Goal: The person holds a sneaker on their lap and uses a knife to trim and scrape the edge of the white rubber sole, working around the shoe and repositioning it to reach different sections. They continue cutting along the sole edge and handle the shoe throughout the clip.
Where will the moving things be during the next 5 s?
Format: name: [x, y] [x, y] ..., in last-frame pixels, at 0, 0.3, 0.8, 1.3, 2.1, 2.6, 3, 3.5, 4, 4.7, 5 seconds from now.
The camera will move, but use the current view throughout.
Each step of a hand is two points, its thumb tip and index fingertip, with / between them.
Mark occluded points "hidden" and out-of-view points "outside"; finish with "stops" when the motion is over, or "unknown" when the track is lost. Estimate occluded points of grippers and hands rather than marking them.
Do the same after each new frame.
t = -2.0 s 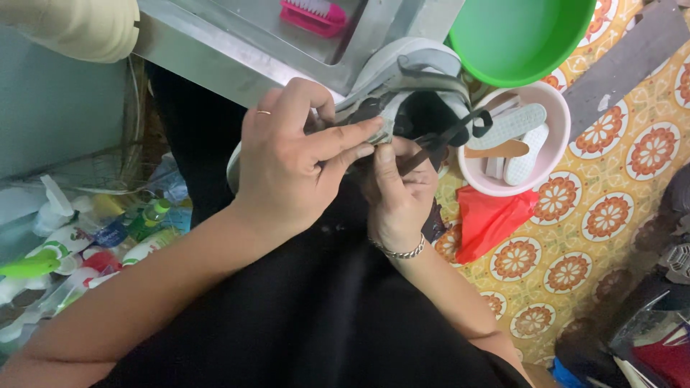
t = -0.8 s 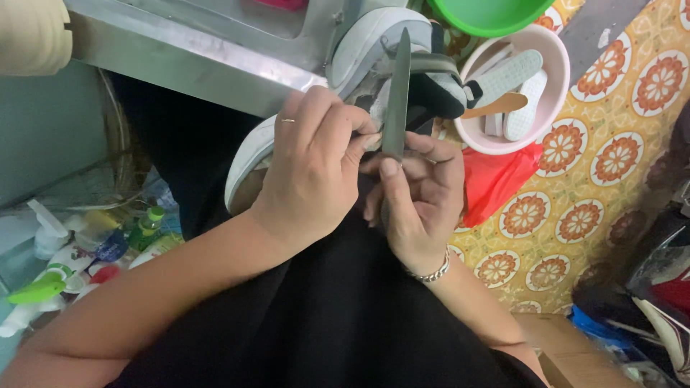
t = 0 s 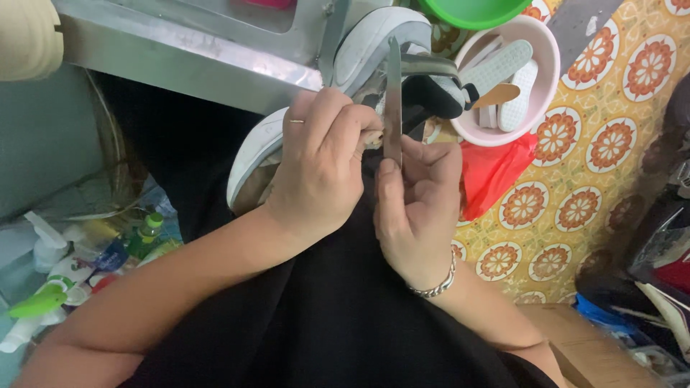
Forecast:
grey and white sneaker: [361, 95] [367, 95] [366, 94] [372, 71] [347, 22] [376, 21] [439, 29] [452, 30] [461, 26] [459, 22] [456, 23]
steel knife: [392, 129] [394, 127] [387, 125] [417, 79] [418, 20] [457, 50] [461, 81] [459, 75] [469, 69] [462, 69] [460, 69]
left hand: [369, 132]/[374, 125] [371, 136]/[378, 130] [374, 131]/[372, 122] [361, 68]/[353, 71] [347, 66]/[354, 43] [375, 71]/[377, 61] [427, 76]/[435, 63] [448, 86]/[457, 70] [455, 76]/[466, 63] [457, 68]/[461, 61] [453, 66]/[455, 63]
right hand: [389, 162]/[406, 150] [387, 162]/[404, 147] [375, 160]/[394, 146] [374, 110]/[389, 91] [389, 56]/[379, 71] [413, 84]/[408, 79] [456, 124]/[457, 119] [457, 110]/[453, 117] [461, 105]/[466, 111] [452, 108]/[462, 112] [450, 107]/[459, 113]

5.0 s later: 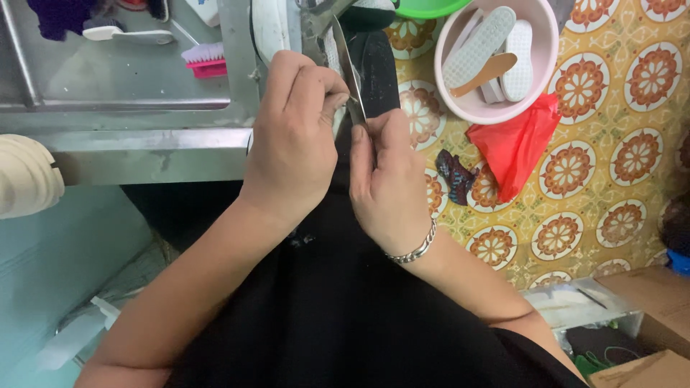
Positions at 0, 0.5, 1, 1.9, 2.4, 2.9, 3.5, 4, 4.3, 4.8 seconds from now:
grey and white sneaker: [318, 59] [314, 61] [321, 62] [270, 108] [262, 113] [259, 117] [267, 117] [273, 121] stops
steel knife: [351, 92] [346, 87] [382, 96] [313, 93] [314, 96] [303, 135] [297, 133] [296, 134] [293, 135] [316, 128]
left hand: [338, 94]/[332, 93] [334, 99]/[331, 91] [329, 93]/[322, 92] [293, 152]/[285, 115] [276, 146]/[263, 136] [279, 144]/[267, 135] [279, 139]/[271, 142] [283, 144]/[273, 146] [282, 145]/[272, 142] [277, 141]/[263, 136]
right hand: [358, 128]/[368, 129] [351, 123]/[362, 123] [357, 129]/[368, 126] [317, 116]/[313, 139] [303, 133]/[300, 141] [323, 166]/[327, 160] [314, 159]/[322, 157] [313, 164]/[319, 161] [310, 166]/[320, 163] [328, 160]/[336, 160]

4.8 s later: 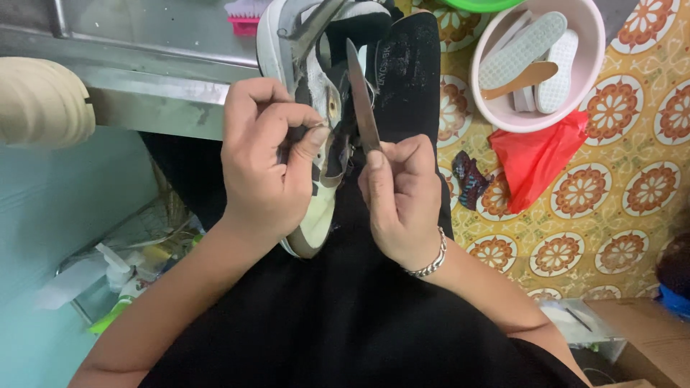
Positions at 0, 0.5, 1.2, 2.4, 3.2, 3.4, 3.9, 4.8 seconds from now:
steel knife: [365, 121] [339, 122] [336, 121] [381, 81] [388, 89] [374, 123] [345, 123] [334, 124]
left hand: [326, 129]/[313, 121] [330, 134]/[319, 133] [330, 130]/[318, 132] [330, 138]/[317, 93] [327, 133]/[314, 121] [332, 133]/[318, 124] [333, 136]/[322, 127] [326, 133]/[316, 126]
right hand: [372, 157]/[379, 158] [353, 156]/[362, 156] [347, 155]/[358, 154] [357, 111]/[355, 129] [365, 123]/[365, 113] [381, 157]/[388, 150] [359, 152]/[366, 158] [346, 157]/[359, 155]

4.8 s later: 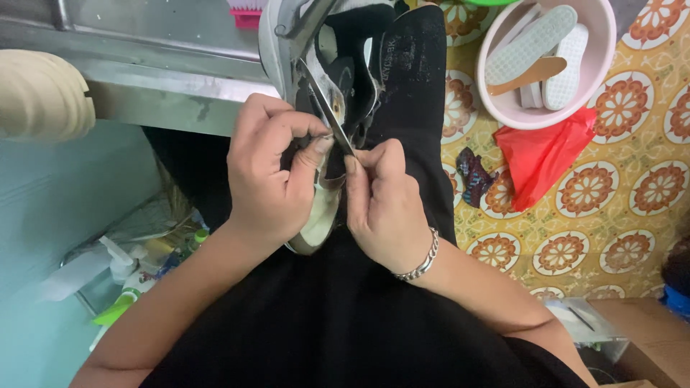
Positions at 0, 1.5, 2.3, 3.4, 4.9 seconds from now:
steel knife: [336, 127] [386, 106] [377, 85] [328, 124] [361, 82]
left hand: [328, 136]/[318, 129] [328, 144]/[315, 137] [308, 151]/[313, 136] [321, 138]/[311, 139] [323, 150]/[311, 143]
right hand: [348, 161]/[362, 159] [361, 139]/[363, 120] [343, 117]/[347, 133] [349, 158]/[362, 158] [333, 112]/[332, 120]

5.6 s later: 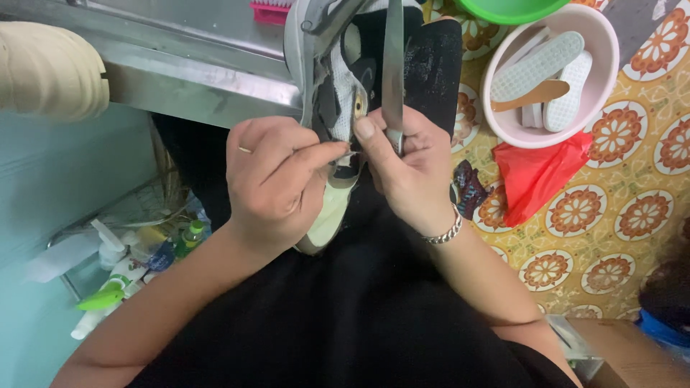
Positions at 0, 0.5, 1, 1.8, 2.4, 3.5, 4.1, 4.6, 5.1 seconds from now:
grey and white sneaker: [341, 113] [339, 106] [333, 109] [335, 110] [326, 111] [308, 115] [293, 113] [312, 111] [312, 119]
steel knife: [392, 95] [365, 149] [350, 142] [406, 103] [378, 94] [350, 91] [376, 84] [383, 92] [375, 141]
left hand: [325, 155]/[338, 147] [332, 161]/[341, 149] [324, 156]/[335, 148] [328, 144]/[319, 141] [328, 142]/[316, 138] [276, 126]/[274, 127] [240, 143]/[234, 137] [300, 172]/[295, 172] [296, 161]/[286, 160]
right hand: [364, 127]/[364, 132] [389, 168]/[394, 159] [374, 156]/[385, 154] [374, 137]/[370, 125] [357, 124]/[348, 127] [323, 115]/[324, 129] [340, 123]/[320, 112] [346, 135]/[345, 133] [387, 192]/[389, 162]

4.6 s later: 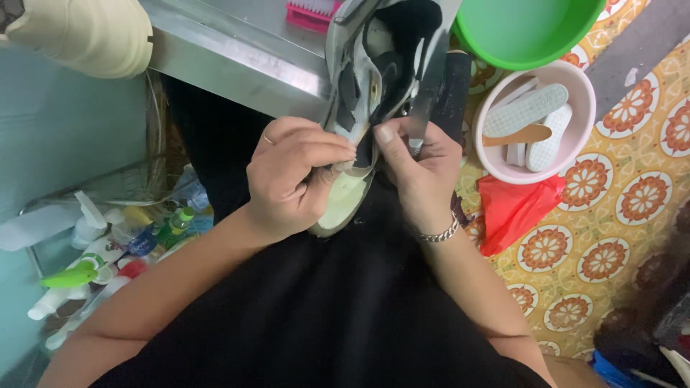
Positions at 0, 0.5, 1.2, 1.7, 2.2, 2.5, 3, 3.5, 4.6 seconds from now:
grey and white sneaker: [364, 102] [374, 106] [379, 108] [383, 111] [383, 114] [375, 109] [371, 108] [367, 107] [363, 111]
steel knife: [426, 97] [417, 139] [393, 172] [379, 173] [447, 140] [445, 102] [454, 98] [446, 97] [468, 127]
left hand: [351, 155]/[349, 153] [350, 144]/[341, 142] [345, 148]/[332, 147] [344, 150]/[331, 145] [341, 151]/[329, 140] [338, 147]/[325, 143] [329, 143]/[313, 142] [344, 167]/[351, 139] [350, 177]/[329, 154]
right hand: [385, 132]/[382, 131] [421, 188]/[428, 160] [408, 200]/[405, 196] [393, 203]/[397, 193] [403, 180]/[422, 178] [370, 135]/[410, 119] [370, 134]/[420, 117] [369, 134]/[411, 114] [466, 173]/[480, 164]

